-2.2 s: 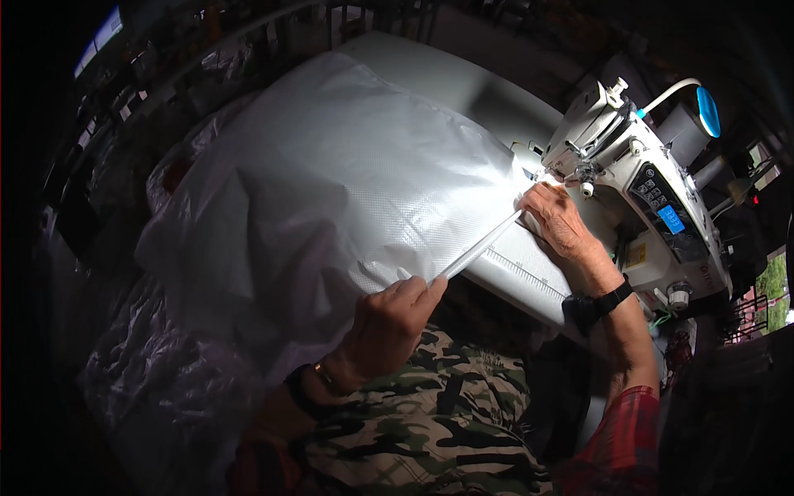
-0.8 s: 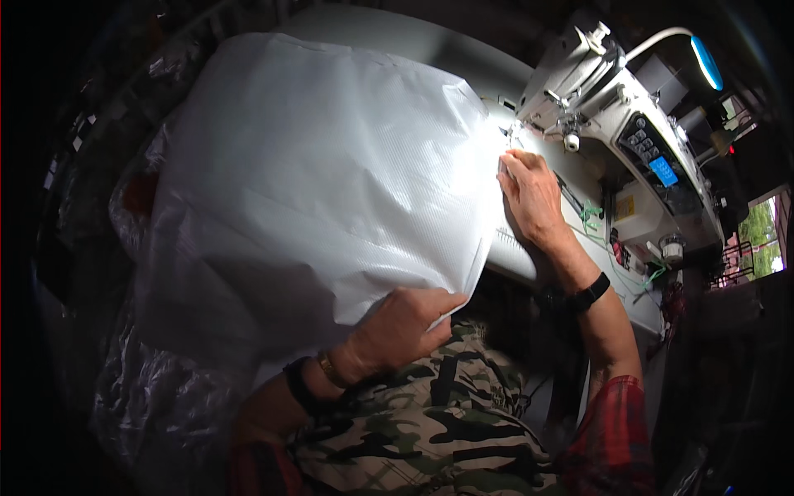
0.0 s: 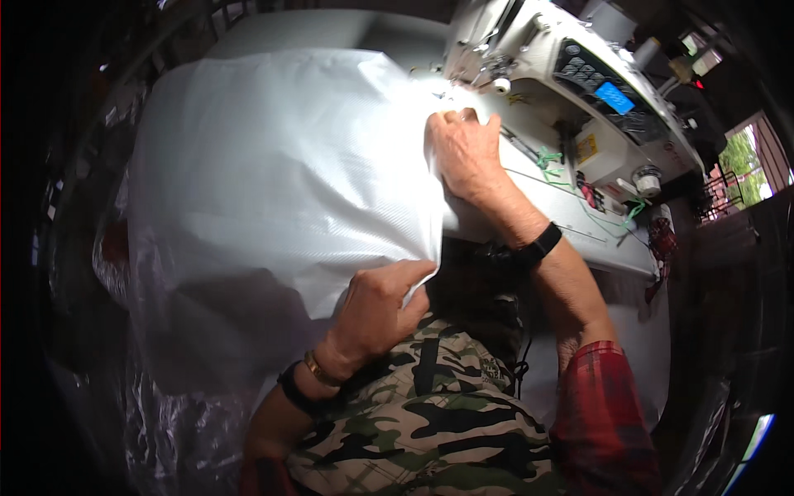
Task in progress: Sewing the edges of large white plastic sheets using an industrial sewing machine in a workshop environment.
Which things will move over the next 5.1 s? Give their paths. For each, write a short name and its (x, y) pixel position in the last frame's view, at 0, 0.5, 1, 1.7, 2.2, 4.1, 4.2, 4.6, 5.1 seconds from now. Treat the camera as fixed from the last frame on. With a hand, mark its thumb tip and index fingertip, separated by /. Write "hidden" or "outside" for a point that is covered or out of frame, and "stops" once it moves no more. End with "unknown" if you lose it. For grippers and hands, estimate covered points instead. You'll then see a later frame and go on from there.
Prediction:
large white plastic sheet: (288, 205) (282, 187) (266, 182) (274, 159) (264, 164) (277, 149) (278, 151) (278, 176) (280, 182)
left hand: (421, 292)/(431, 267) (415, 270)/(420, 251) (412, 259)/(416, 240) (414, 187)/(406, 188) (433, 176)/(426, 177) (429, 182)/(435, 144) (431, 183)/(437, 145) (427, 232)/(441, 184) (418, 258)/(437, 215)
right hand: (444, 139)/(442, 132) (439, 133)/(444, 133) (383, 244)/(384, 219) (432, 164)/(432, 152) (445, 164)/(441, 148) (695, 202)/(700, 191) (695, 206)/(700, 193) (477, 163)/(470, 139) (443, 173)/(443, 143)

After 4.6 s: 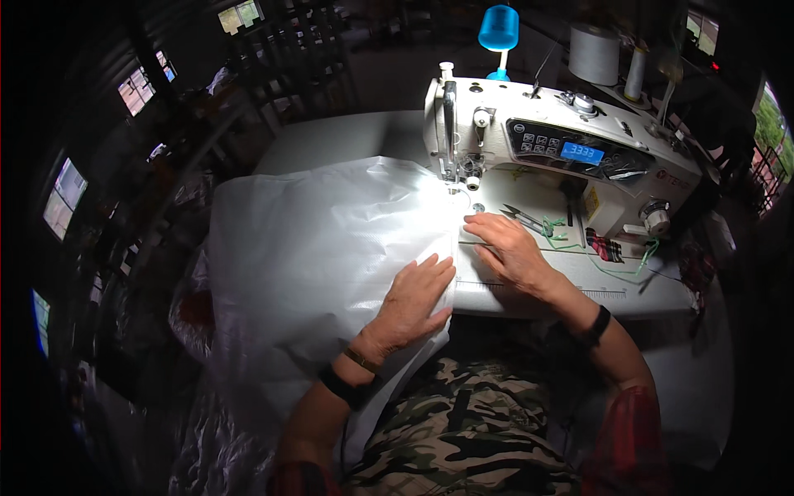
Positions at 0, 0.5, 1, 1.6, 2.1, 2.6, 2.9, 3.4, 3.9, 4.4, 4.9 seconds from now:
large white plastic sheet: (325, 273) (325, 278) (324, 285) (324, 289) (325, 290) (332, 285) stops
white sewing thread: hidden hidden hidden hidden hidden (406, 166) (428, 148) (391, 143) (365, 181) (419, 242) (463, 250)
left hand: (446, 310)/(452, 269) (436, 333)/(448, 296) (436, 335)/(437, 323) (444, 238)/(432, 221) (435, 236)/(430, 213) (401, 167)/(404, 164) (429, 145)/(428, 148) (373, 142)/(377, 146) (338, 185)/(345, 197) (378, 267)/(377, 278) (476, 294)/(477, 292)
right hand: (478, 246)/(468, 227) (455, 258)/(452, 232) (454, 284)/(457, 246) (455, 264)/(459, 232) (443, 258)/(454, 221) (442, 259)/(454, 233) (441, 261)/(451, 237) (436, 258)/(451, 242) (444, 242)/(453, 234) (446, 237)/(425, 236) (515, 312)/(506, 320)

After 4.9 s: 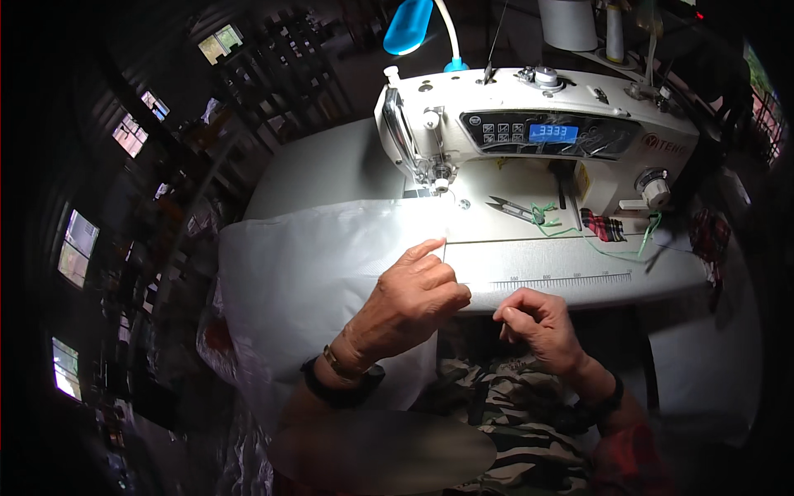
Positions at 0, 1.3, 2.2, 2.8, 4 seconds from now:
metal thread snips with green cord: (515, 210) (515, 210) (514, 209) (524, 340) (514, 352)
white sewing thread: (444, 254) (478, 319) (470, 325) (485, 350) (492, 350)
left hand: (461, 298)/(461, 297) (469, 324)/(469, 326) (461, 335)/(458, 331) (474, 357)/(477, 355) (486, 355)/(488, 348)
right hand: (506, 312)/(498, 320) (480, 324)/(464, 312) (509, 216)/(516, 212) (527, 346)/(503, 337) (518, 356)/(497, 345)

